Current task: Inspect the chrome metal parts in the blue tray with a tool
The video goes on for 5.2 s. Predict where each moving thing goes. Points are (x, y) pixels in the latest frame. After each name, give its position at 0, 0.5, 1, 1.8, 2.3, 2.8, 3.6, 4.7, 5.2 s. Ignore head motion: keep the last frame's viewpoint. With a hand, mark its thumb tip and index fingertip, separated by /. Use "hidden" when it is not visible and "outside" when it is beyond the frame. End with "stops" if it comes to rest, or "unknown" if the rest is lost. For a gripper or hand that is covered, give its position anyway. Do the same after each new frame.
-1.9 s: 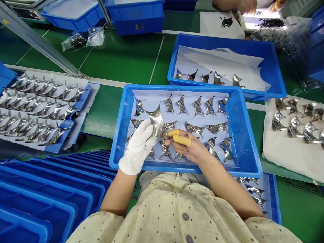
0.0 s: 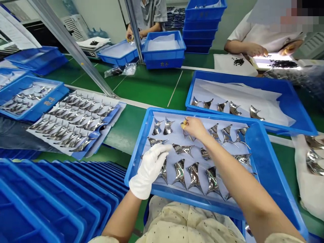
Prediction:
chrome pointed metal part: (187, 130) (191, 153) (192, 151) (189, 155) (190, 166) (183, 148) (186, 147) (184, 129) (184, 129)
chrome pointed metal part: (197, 130) (197, 130) (197, 130) (197, 130) (197, 130) (197, 130) (197, 130) (197, 130) (200, 161)
thin pen-like tool: hidden (226, 151) (214, 160) (210, 168) hidden hidden (196, 183) (222, 141) (211, 159)
left hand: (167, 153)/(171, 147) (186, 156)/(184, 153) (187, 158)/(186, 154) (183, 154)/(183, 157) (181, 150)/(187, 161) (181, 153)/(176, 151) (181, 156)/(180, 158) (172, 152)/(175, 150) (193, 161)/(195, 162)
right hand: (183, 127)/(183, 127) (208, 154)/(199, 156) (197, 153)/(196, 156) (191, 165)/(191, 165) (198, 146)/(197, 153) (196, 155)/(192, 161) (188, 157)/(191, 163) (204, 139)/(202, 136) (203, 164)/(200, 154)

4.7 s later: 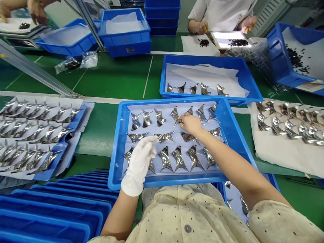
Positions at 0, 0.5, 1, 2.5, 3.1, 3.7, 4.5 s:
chrome pointed metal part: (176, 115) (177, 143) (171, 141) (163, 137) (161, 135) (172, 119) (173, 117)
thin pen-like tool: (198, 121) (188, 139) (196, 141) hidden (182, 167) (198, 127) hidden
left hand: (151, 143)/(155, 139) (173, 145)/(175, 145) (179, 151)/(173, 151) (162, 144)/(158, 138) (160, 139)/(157, 142) (157, 138)/(154, 130) (161, 143)/(162, 138)
right hand: (183, 123)/(181, 120) (181, 146)/(177, 137) (178, 142)/(175, 142) (175, 139)/(176, 149) (175, 146)/(174, 149) (181, 128)/(183, 130) (189, 115)/(190, 113)

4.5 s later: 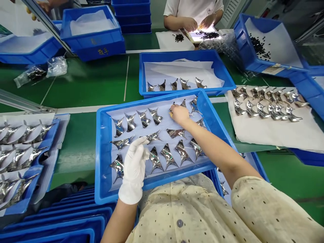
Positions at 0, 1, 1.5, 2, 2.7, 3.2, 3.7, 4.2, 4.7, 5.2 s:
chrome pointed metal part: (173, 110) (165, 137) (158, 147) (156, 153) (160, 156) (160, 155) (145, 141) (151, 141) (167, 109) (165, 113)
thin pen-like tool: hidden (184, 135) (182, 146) (183, 151) (176, 136) (173, 136) (172, 163) (174, 160) (188, 114) (189, 116)
left hand: (143, 145)/(144, 140) (165, 151)/(156, 150) (155, 149)/(156, 154) (153, 151)/(154, 161) (145, 151)/(156, 152) (158, 156)/(155, 156) (152, 151)/(144, 148) (157, 149)/(158, 152) (161, 151)/(163, 142) (163, 157)/(165, 149)
right hand: (173, 112)/(174, 109) (170, 137)/(169, 139) (162, 152)/(166, 149) (166, 152)/(167, 143) (162, 135)/(160, 137) (161, 134)/(161, 140) (163, 143)/(162, 145) (166, 139)/(165, 142) (175, 116)/(176, 115) (170, 119)/(170, 116)

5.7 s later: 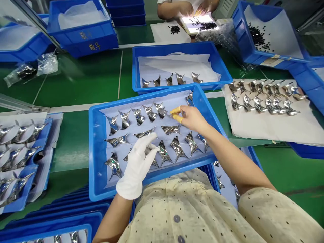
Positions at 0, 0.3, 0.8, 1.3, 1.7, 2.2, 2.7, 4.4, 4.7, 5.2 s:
chrome pointed metal part: (177, 115) (157, 139) (152, 139) (148, 153) (155, 151) (139, 142) (139, 141) (148, 142) (146, 148) (144, 152)
thin pen-like tool: (184, 114) (181, 130) (171, 132) (167, 152) (168, 132) (165, 158) (164, 153) (165, 133) (159, 132) (155, 150)
left hand: (155, 148)/(156, 136) (152, 144)/(155, 144) (154, 149)/(155, 154) (145, 148)/(147, 154) (135, 149)/(149, 157) (138, 146)/(136, 150) (139, 145)/(142, 142) (140, 141)/(143, 141) (138, 143)/(147, 144) (138, 146)/(146, 150)
right hand: (174, 117)/(171, 115) (161, 145)/(160, 130) (153, 136)/(153, 135) (147, 160)/(147, 149) (156, 132)/(156, 137) (155, 155)/(153, 151) (155, 158)/(154, 159) (165, 134)/(160, 131) (153, 143)/(155, 150) (151, 154)/(151, 152)

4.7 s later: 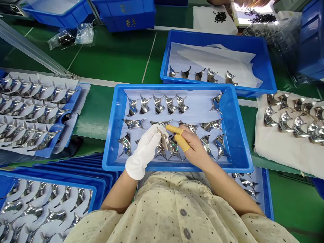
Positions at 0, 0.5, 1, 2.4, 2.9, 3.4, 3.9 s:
chrome pointed metal part: (165, 138) (162, 142) (163, 144) (166, 145) (173, 143) (199, 109) (196, 105)
thin pen-like tool: (183, 127) (175, 143) (177, 144) (177, 140) (186, 146) (214, 96) hidden
left hand: (160, 132)/(165, 135) (160, 134)/(164, 141) (162, 136)/(167, 140) (163, 137)/(170, 136) (167, 134)/(173, 134) (163, 136)/(167, 130) (163, 138)/(167, 133)
right hand: (175, 136)/(174, 143) (170, 146)/(170, 144) (170, 145)/(171, 145) (171, 142)/(172, 142) (177, 152)/(175, 146) (196, 100)/(198, 101) (214, 108)/(213, 106)

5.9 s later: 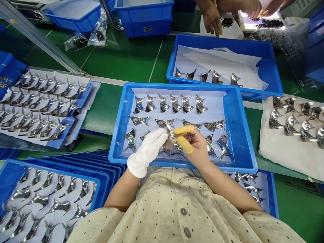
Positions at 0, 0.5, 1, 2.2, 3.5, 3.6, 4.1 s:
chrome pointed metal part: (170, 135) (176, 141) (164, 127) (222, 105) hidden hidden (212, 104)
thin pen-like tool: (190, 137) (188, 144) (186, 151) hidden hidden hidden (227, 119)
right hand: (177, 137)/(177, 133) (180, 124)/(179, 131) (178, 145)/(174, 143) (222, 115)/(219, 116) (202, 106)/(205, 106) (205, 104)/(208, 107) (210, 115)/(211, 115)

